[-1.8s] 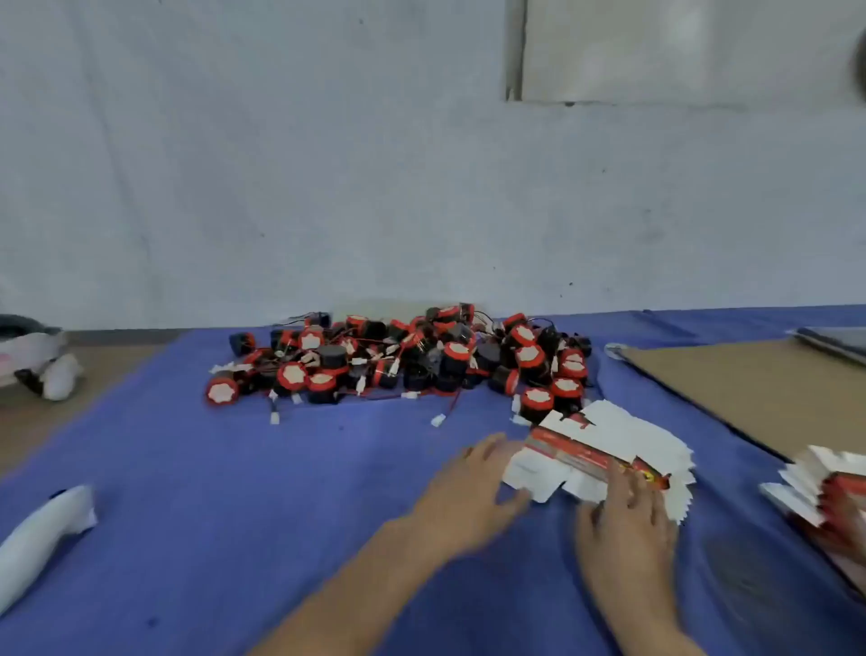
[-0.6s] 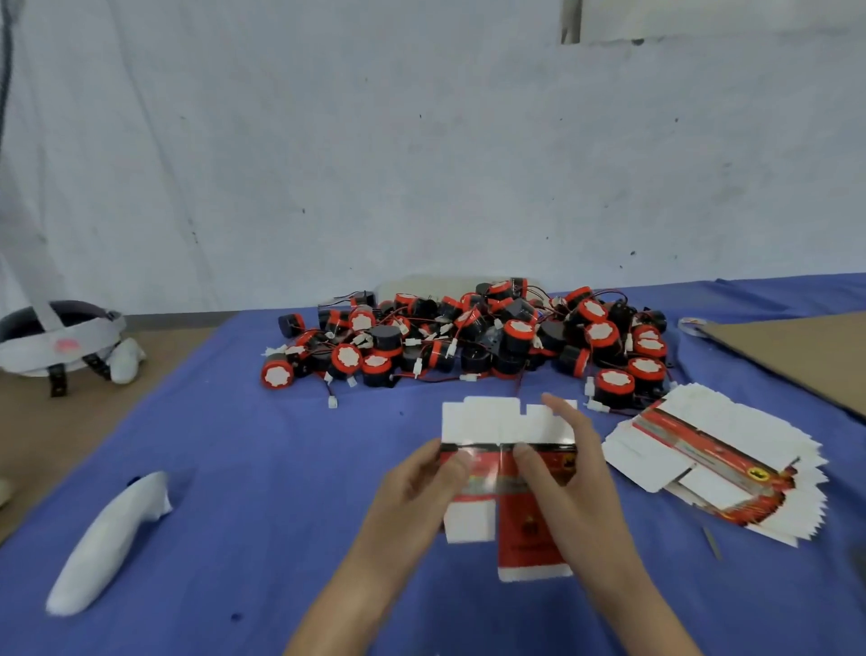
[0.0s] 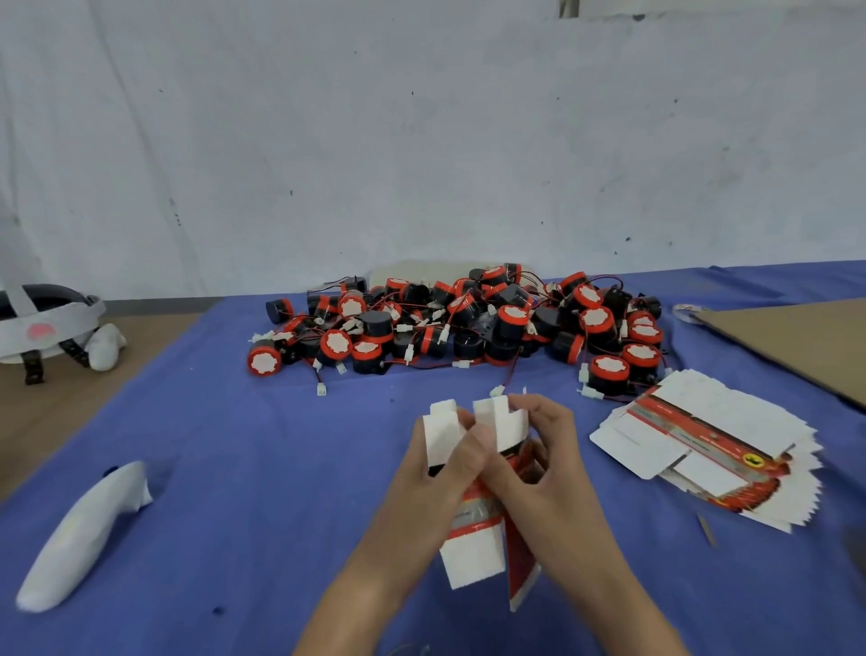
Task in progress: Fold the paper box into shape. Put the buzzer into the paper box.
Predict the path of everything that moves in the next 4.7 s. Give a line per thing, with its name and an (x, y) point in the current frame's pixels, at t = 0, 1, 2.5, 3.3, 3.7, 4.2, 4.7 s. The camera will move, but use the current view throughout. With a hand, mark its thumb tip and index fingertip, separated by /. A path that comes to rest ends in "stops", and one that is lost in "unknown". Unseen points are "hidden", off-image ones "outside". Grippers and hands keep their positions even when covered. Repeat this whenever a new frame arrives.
red and white paper box: (480, 494) (483, 484) (500, 476) (477, 435) (471, 451) (505, 451) (508, 449)
left hand: (485, 428)/(488, 417) (458, 428)/(465, 373) (507, 458)/(514, 425) (503, 454)/(473, 375) (513, 506)/(553, 454) (359, 358)/(368, 359) (346, 339)/(336, 349)
right hand: (485, 439)/(513, 394) (503, 456)/(486, 437) (472, 490)/(503, 401) (537, 443)/(518, 383) (504, 451)/(493, 423) (532, 429)/(532, 411) (530, 442)/(537, 393)

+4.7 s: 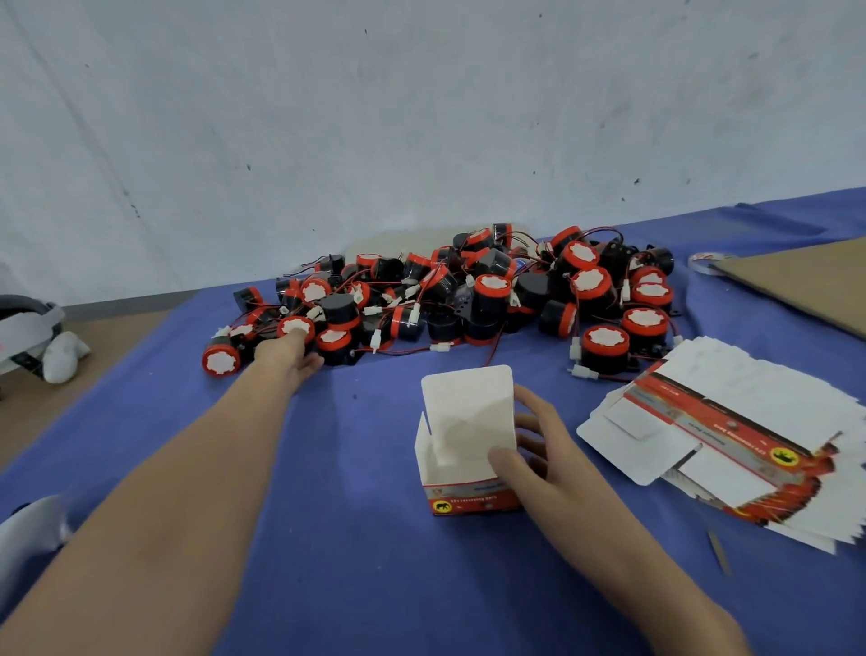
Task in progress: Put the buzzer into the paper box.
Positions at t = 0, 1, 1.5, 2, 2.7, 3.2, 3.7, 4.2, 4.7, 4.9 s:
red and white paper box: (470, 457) (410, 518) (410, 518) (410, 518) (410, 518) (370, 533) (377, 539) (411, 547) (414, 550) (415, 554)
red and black buzzer: (296, 331) (369, 405) (469, 426) (494, 407) (391, 406) (419, 468) (446, 480) (466, 495) (463, 497) (470, 499)
left hand: (302, 329)/(296, 341) (426, 440)/(380, 303) (393, 401)/(420, 396) (423, 415)/(436, 424) (362, 390)/(369, 390) (406, 437)/(395, 447) (406, 494)/(426, 468) (429, 506)/(446, 475) (407, 523)/(423, 497) (410, 528)/(434, 512)
right hand: (492, 450)/(500, 387) (387, 436)/(435, 314) (448, 409)/(458, 350) (556, 362)/(482, 364) (502, 444)/(571, 347) (393, 527)/(433, 449) (442, 483)/(459, 440) (472, 477)/(484, 457) (488, 464)/(485, 463) (499, 467)/(485, 464)

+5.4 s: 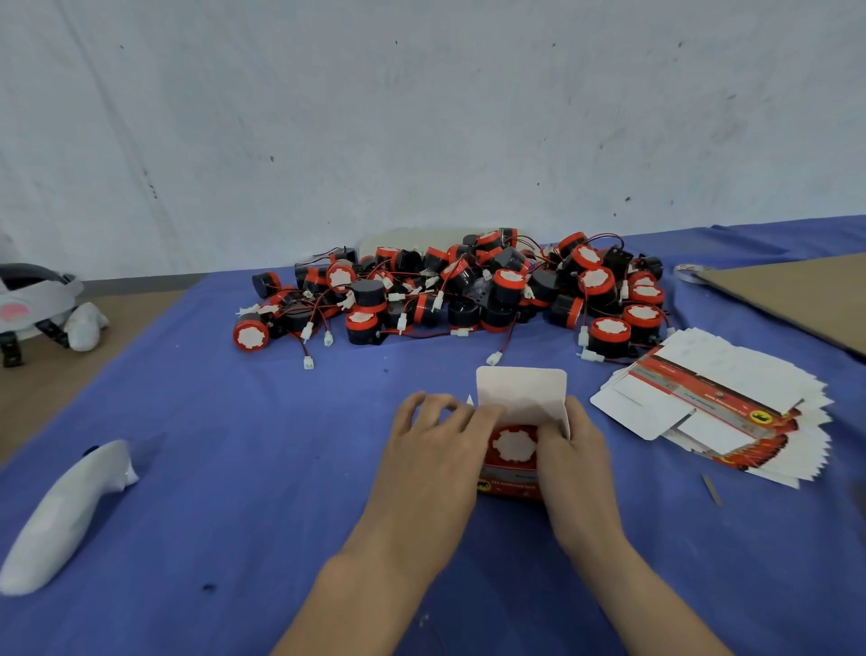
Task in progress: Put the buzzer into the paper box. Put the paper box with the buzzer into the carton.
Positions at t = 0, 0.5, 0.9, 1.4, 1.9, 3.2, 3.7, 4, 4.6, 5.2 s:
red and white paper box: (517, 446) (505, 452) (513, 461) (510, 489) (514, 491) (522, 501) (528, 497) (541, 502) (576, 434) hidden
left hand: (456, 492)/(495, 428) (431, 403)/(452, 389) (487, 432)/(491, 411) (466, 446)/(503, 445) (501, 498)/(502, 449) (498, 505)/(506, 474) (506, 505)/(506, 492) (517, 471)/(522, 462) (492, 371)/(530, 388) outside
right hand: (549, 428)/(523, 417) (525, 393)/(499, 393) (522, 428)/(518, 399) (544, 447)/(511, 421) (548, 480)/(523, 456) (554, 493)/(514, 457) (550, 503)/(513, 466) (554, 473)/(532, 457) (566, 386)/(548, 392) unknown

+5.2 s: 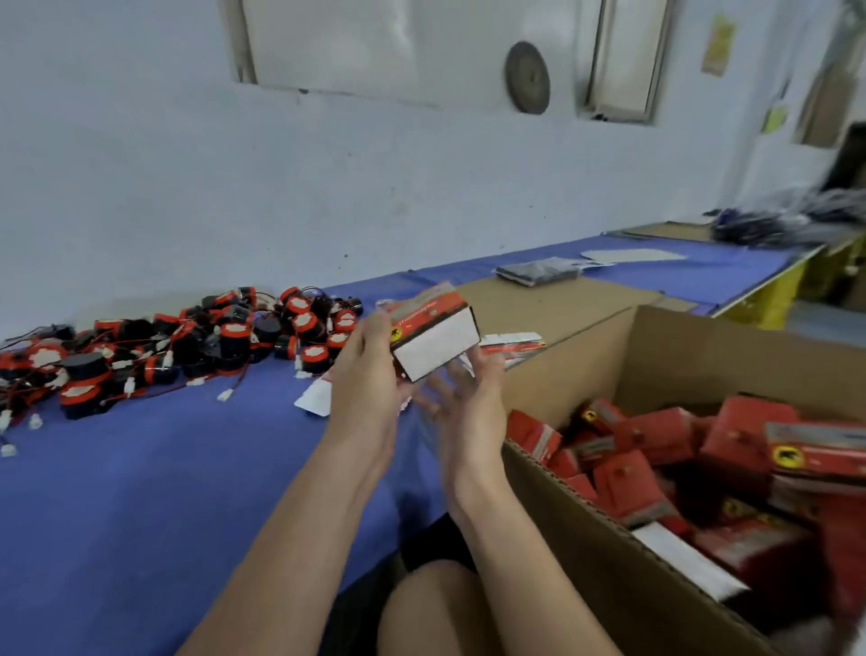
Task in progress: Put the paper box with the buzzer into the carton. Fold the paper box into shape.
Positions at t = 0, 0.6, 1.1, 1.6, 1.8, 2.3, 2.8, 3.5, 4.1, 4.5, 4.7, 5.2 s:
red and white paper box: (319, 392) (319, 392) (357, 377) (319, 392) (261, 404) (207, 416) (186, 429) (177, 396) (207, 422) (211, 418) (217, 417) (211, 436)
left hand: (393, 311)/(419, 305) (270, 328)/(291, 327) (189, 418)/(202, 414) (216, 408)/(225, 400) (229, 399)/(235, 394) (218, 413)/(225, 387) (153, 391)/(178, 379) (194, 396)/(163, 381) (158, 392)/(163, 368) (178, 392)/(193, 370) (181, 390)/(195, 365) (186, 424)/(198, 403)
right hand: (479, 345)/(452, 329) (357, 388)/(342, 369) (354, 382)/(396, 356) (335, 391)/(346, 346) (283, 404)/(290, 351) (204, 394)/(221, 364) (190, 403)/(191, 374) (199, 434)/(195, 375) (211, 388)/(212, 355) (202, 392)/(200, 367) (209, 394)/(204, 381) (191, 414)/(199, 379)

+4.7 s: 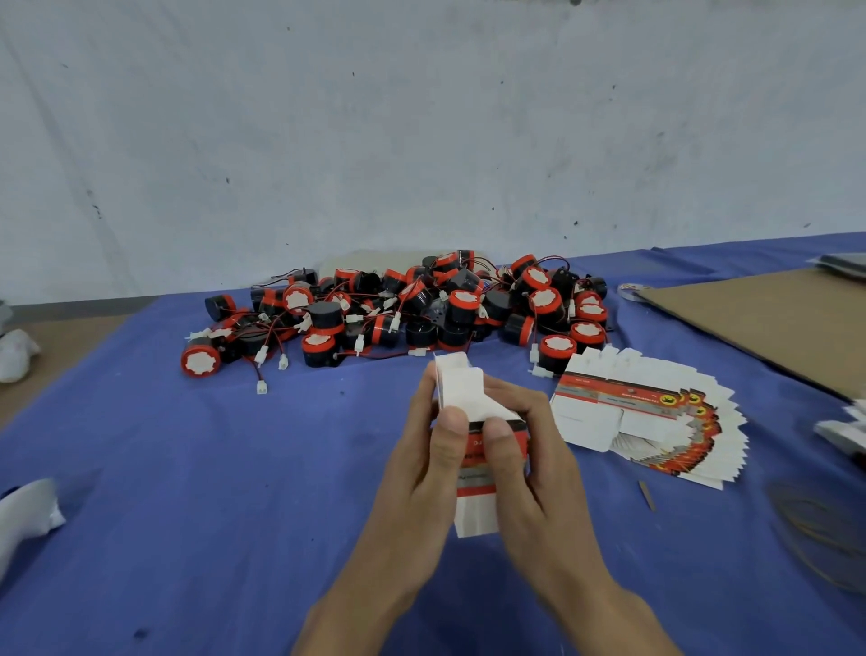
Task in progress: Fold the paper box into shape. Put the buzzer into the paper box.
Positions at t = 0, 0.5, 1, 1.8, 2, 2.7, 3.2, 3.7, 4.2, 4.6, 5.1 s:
red and white paper box: (478, 441) (465, 465) (490, 451) (491, 443) (480, 433) (467, 431) (461, 487) stops
red and black buzzer: (461, 308) (461, 308) (461, 308) (461, 308) (461, 308) (461, 308) (461, 308) (461, 308) (461, 308) (461, 308) (459, 359)
left hand: (459, 407)/(460, 357) (446, 448)/(462, 418) (453, 395)/(482, 376) (453, 405)/(504, 413) (448, 397)/(460, 370) (443, 467)/(483, 445) (370, 335)/(363, 319) (390, 302)/(376, 301) (277, 266)/(261, 284) (333, 279)/(328, 292) (338, 296)/(339, 310)
right hand: (494, 418)/(474, 385) (465, 445)/(472, 384) (492, 444)/(486, 407) (479, 441)/(487, 368) (475, 445)/(478, 361) (495, 410)/(486, 388) (538, 374)/(526, 348) (573, 328)/(548, 309) (533, 233)/(539, 227) (508, 256)/(515, 286) (493, 281)/(494, 289)

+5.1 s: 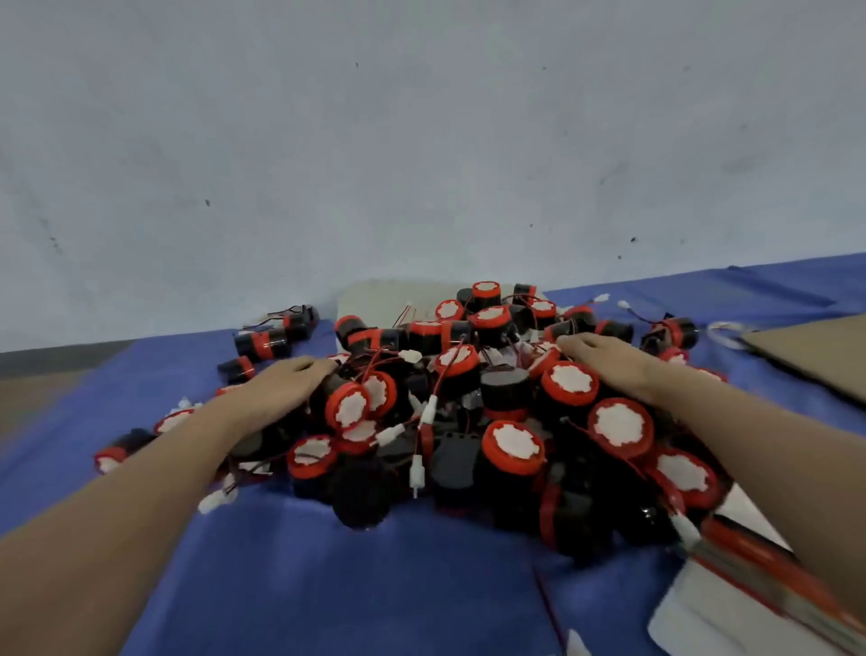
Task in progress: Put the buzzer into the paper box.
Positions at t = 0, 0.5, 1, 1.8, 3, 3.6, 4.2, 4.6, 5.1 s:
red and black buzzer: (513, 457) (522, 461) (485, 189) outside hidden outside outside outside outside
pile of red and black buzzers: (467, 413) (485, 429) stops
left hand: (335, 358)/(339, 376) (531, 489)/(520, 411) (568, 258)/(422, 115) outside outside/(551, 635) (440, 621)/(476, 622) outside outside outside
right hand: (557, 335)/(554, 341) (695, 371)/(667, 347) outside outside/(591, 637) unknown

